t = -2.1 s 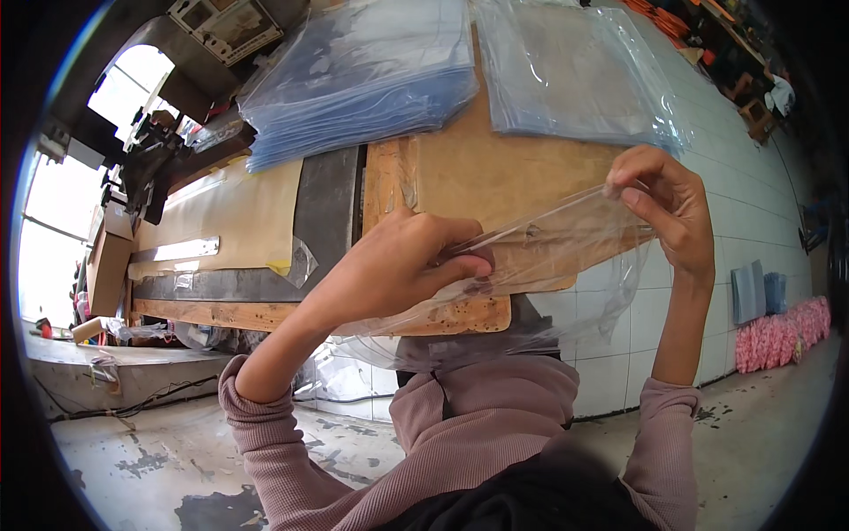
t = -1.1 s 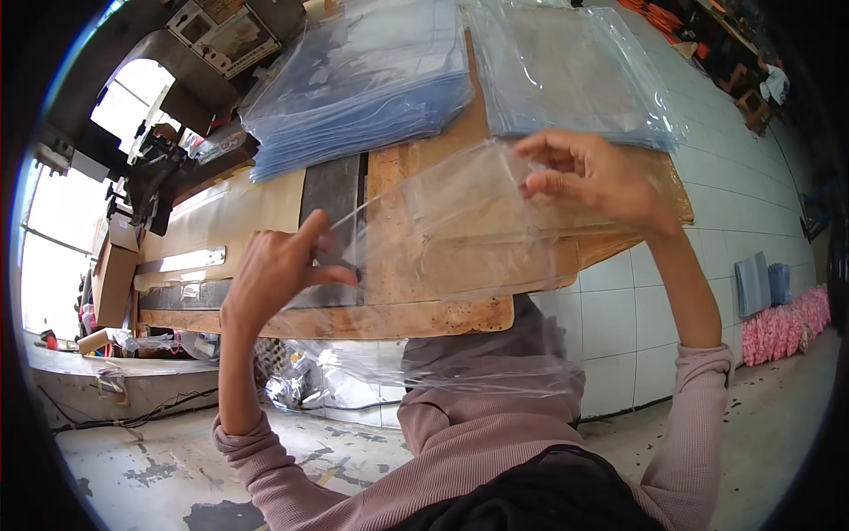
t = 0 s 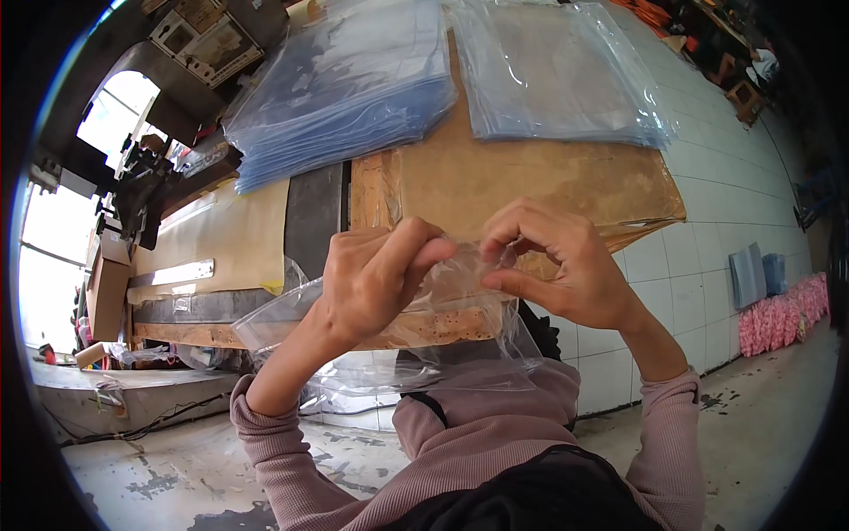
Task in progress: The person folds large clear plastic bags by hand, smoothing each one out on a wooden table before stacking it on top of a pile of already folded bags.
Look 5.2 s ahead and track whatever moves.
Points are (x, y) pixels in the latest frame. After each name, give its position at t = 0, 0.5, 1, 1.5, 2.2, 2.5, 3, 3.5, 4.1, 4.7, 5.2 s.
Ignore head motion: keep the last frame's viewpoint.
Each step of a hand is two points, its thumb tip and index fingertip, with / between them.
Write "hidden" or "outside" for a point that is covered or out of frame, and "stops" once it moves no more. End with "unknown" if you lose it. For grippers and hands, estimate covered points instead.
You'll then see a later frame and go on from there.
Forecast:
large clear plastic bag: (418, 329) (416, 330) (425, 315) (403, 251) (475, 246) (489, 223) (529, 264) (528, 268) (539, 278) (533, 272) (530, 267)
left hand: (454, 249)/(427, 248) (470, 272)/(437, 252) (444, 217)/(428, 220) (209, 281)/(232, 274) (268, 276)/(299, 265) (278, 284)/(312, 265) (329, 217)/(361, 217) (382, 235)/(392, 237) (416, 234)/(407, 224) (393, 220)/(377, 209) (393, 224)/(407, 227)
right hand: (487, 285)/(494, 250) (508, 269)/(513, 269) (494, 263)/(486, 204) (610, 276)/(603, 266) (619, 334)/(616, 293) (649, 349)/(623, 350) (508, 263)/(507, 207) (603, 150)/(588, 137) (459, 206)/(433, 188) (447, 237)/(431, 190) (431, 221)/(417, 176)

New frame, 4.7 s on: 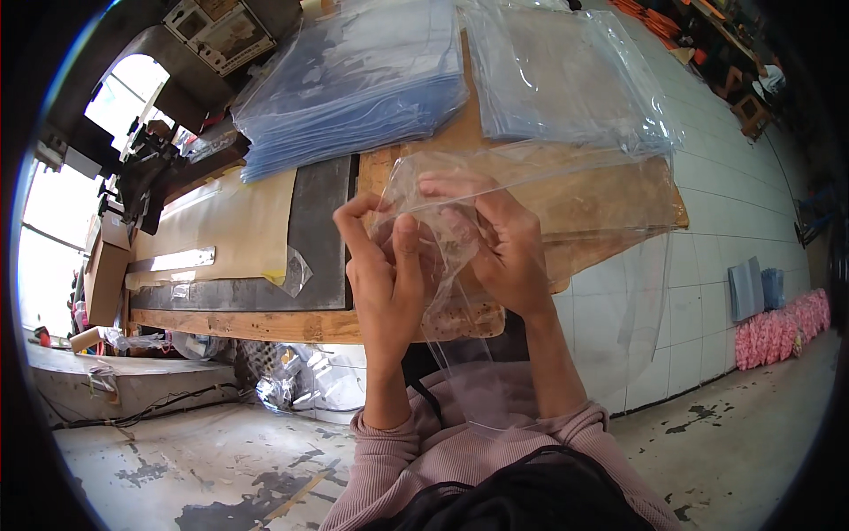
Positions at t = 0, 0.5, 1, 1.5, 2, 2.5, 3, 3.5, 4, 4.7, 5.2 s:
large clear plastic bag: (537, 272) (534, 267) (530, 265) (530, 263) (530, 267) (530, 270) (533, 269) (550, 257) (462, 289) (461, 264) (455, 256)
left hand: (400, 214)/(384, 203) (400, 217)/(413, 222) (387, 223)/(403, 218) (390, 218)/(394, 213) (399, 199)/(397, 188) (406, 188)/(405, 183) (412, 199)/(407, 182) (423, 231)/(424, 218) (389, 188)/(394, 119) (627, 278)/(604, 265) (633, 280)/(617, 252)
right hand: (452, 234)/(439, 186) (437, 216)/(425, 172) (431, 220)/(419, 178) (434, 218)/(418, 173) (431, 222)/(416, 178) (431, 214)/(420, 172) (470, 198)/(458, 170) (584, 148)/(600, 122) (461, 215)/(507, 156) (455, 176)/(483, 151) (461, 186)/(495, 136)

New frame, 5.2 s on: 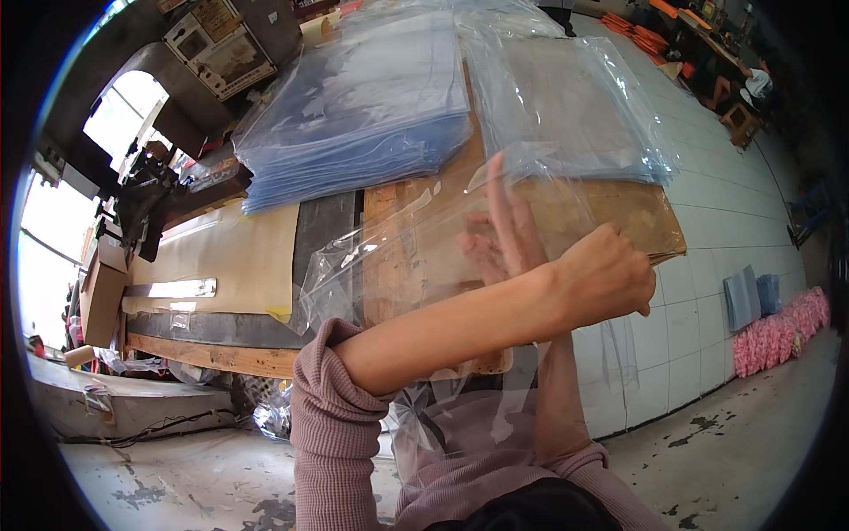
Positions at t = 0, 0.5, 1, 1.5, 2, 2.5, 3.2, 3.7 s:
large clear plastic bag: (464, 292) (491, 301) (481, 302) (476, 316) (458, 346) (460, 355) (466, 353) (445, 352)
left hand: (635, 308)/(620, 283) (550, 199)/(552, 163) (506, 165)/(525, 142) (521, 219)/(531, 194) (497, 309)/(501, 277) (519, 330)/(520, 281) (494, 351)/(483, 312) (469, 257)/(456, 233)
right hand: (470, 223)/(502, 171) (424, 304)/(427, 231) (639, 459)/(618, 450) (554, 231)/(543, 220) (522, 264)/(524, 264) (514, 241)/(497, 252) (493, 214)/(499, 218) (517, 325)/(510, 294)

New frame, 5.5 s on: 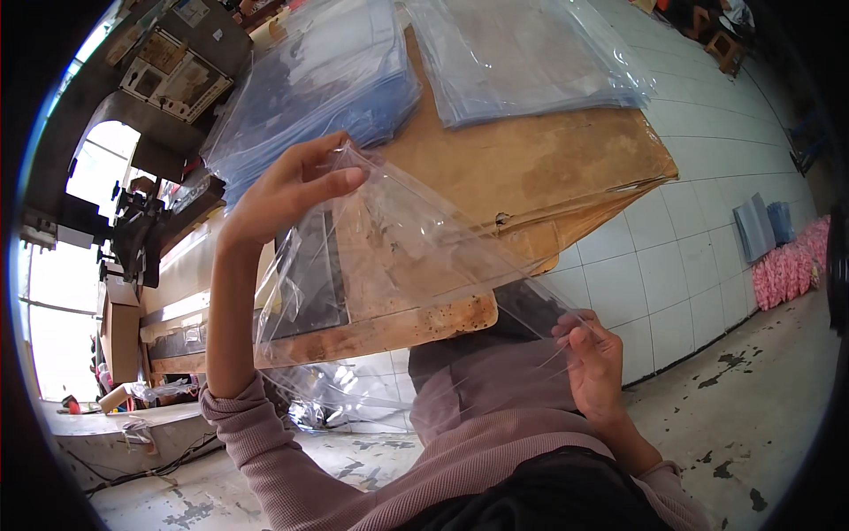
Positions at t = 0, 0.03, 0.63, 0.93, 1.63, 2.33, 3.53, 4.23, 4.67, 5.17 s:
large clear plastic bag: (405, 299) (404, 298) (407, 291) (408, 290) (422, 282) (455, 258) (460, 266) (468, 266) (479, 263) (484, 270)
left hand: (358, 177)/(349, 140) (360, 179)/(350, 138) (384, 174)/(376, 170) (382, 157)/(374, 148) (579, 255)/(537, 240) (632, 294)/(607, 295) (633, 316)/(613, 316) (639, 328)/(613, 314) (637, 312)/(607, 287) (613, 330)/(600, 328)
right hand: (576, 334)/(563, 339) (577, 333)/(563, 338) (581, 315)/(580, 299) (587, 309)/(580, 305) (629, 300)/(610, 284) (497, 344)/(480, 273) (445, 196)/(487, 101) (431, 168)/(486, 101) (525, 207)/(475, 172) (705, 279)/(689, 269)

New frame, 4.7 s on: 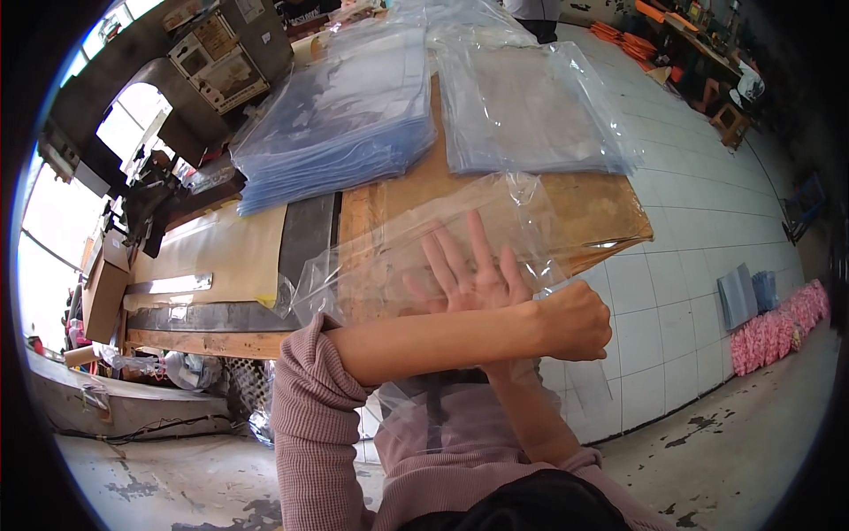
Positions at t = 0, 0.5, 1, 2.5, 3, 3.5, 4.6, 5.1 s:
large clear plastic bag: (458, 299) (462, 311) (436, 316) (420, 305) (390, 319) (393, 307) (454, 290) (466, 285)
left hand: (601, 358)/(574, 333) (579, 377)/(566, 375) (413, 361)/(390, 325) (367, 261)/(354, 213) (467, 268)/(461, 247) (475, 236)/(484, 228) (448, 327)/(426, 264) (433, 329)/(412, 266)
right hand: (505, 252)/(466, 217) (671, 331)/(657, 324) (576, 240)/(569, 240) (493, 284)/(500, 281) (486, 288)/(482, 289) (503, 273)/(507, 271) (440, 313)/(442, 260) (505, 268)/(524, 214)

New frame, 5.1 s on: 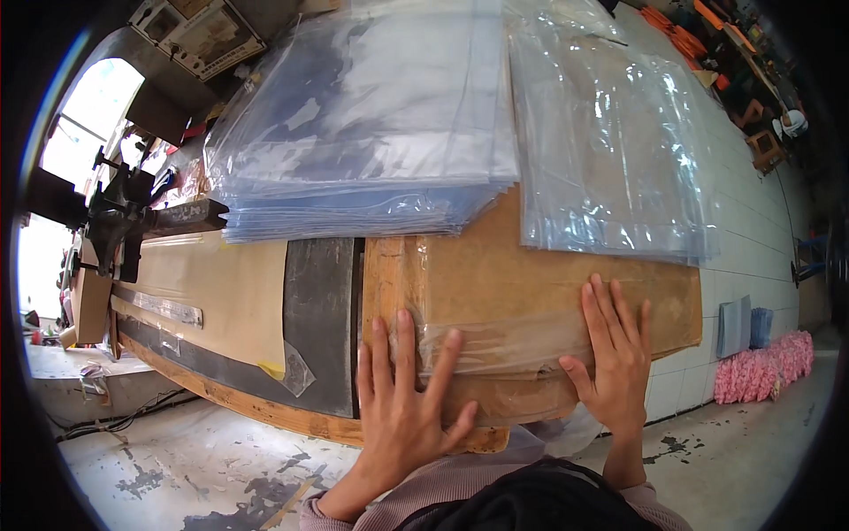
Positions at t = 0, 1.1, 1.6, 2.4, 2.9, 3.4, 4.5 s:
large clear plastic bag: (511, 369) (510, 401) (670, 145) (597, 158) (574, 162) (572, 157) (592, 139)
left hand: (466, 403)/(452, 337) (416, 446)/(407, 436) (610, 130)/(552, 37) (600, 96)/(586, 52) (600, 107)/(579, 59) (613, 135)/(600, 88) unknown
right hand: (557, 358)/(590, 290) (645, 426)/(652, 358) (755, 140)/(765, 112) (611, 65)/(623, 46) (606, 66)/(615, 59) (608, 64)/(614, 56) (631, 111)/(643, 86)

